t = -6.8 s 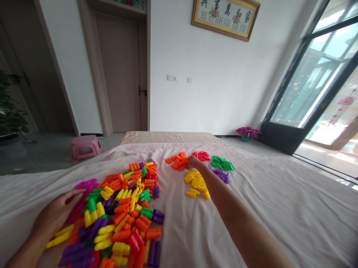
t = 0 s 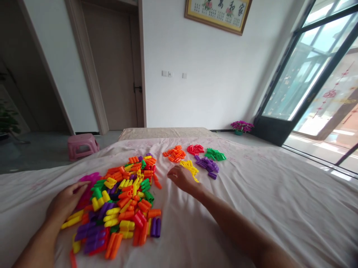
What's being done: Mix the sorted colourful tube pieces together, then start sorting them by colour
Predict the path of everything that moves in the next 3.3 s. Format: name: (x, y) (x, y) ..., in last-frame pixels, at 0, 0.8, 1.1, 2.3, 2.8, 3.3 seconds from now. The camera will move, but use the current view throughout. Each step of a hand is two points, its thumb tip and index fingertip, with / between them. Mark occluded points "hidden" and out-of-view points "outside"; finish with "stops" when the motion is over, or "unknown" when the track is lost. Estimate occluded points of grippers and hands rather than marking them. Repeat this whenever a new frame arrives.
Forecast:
right hand: (170, 175)/(169, 176) (176, 154)/(178, 155) (167, 165)/(164, 165) unknown

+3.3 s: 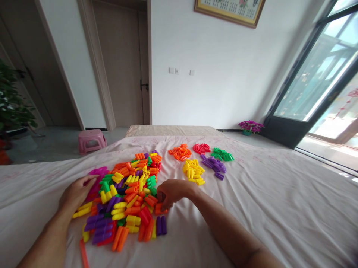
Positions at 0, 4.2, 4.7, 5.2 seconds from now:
orange double tube piece: (151, 201) (151, 201) (151, 201) (161, 202)

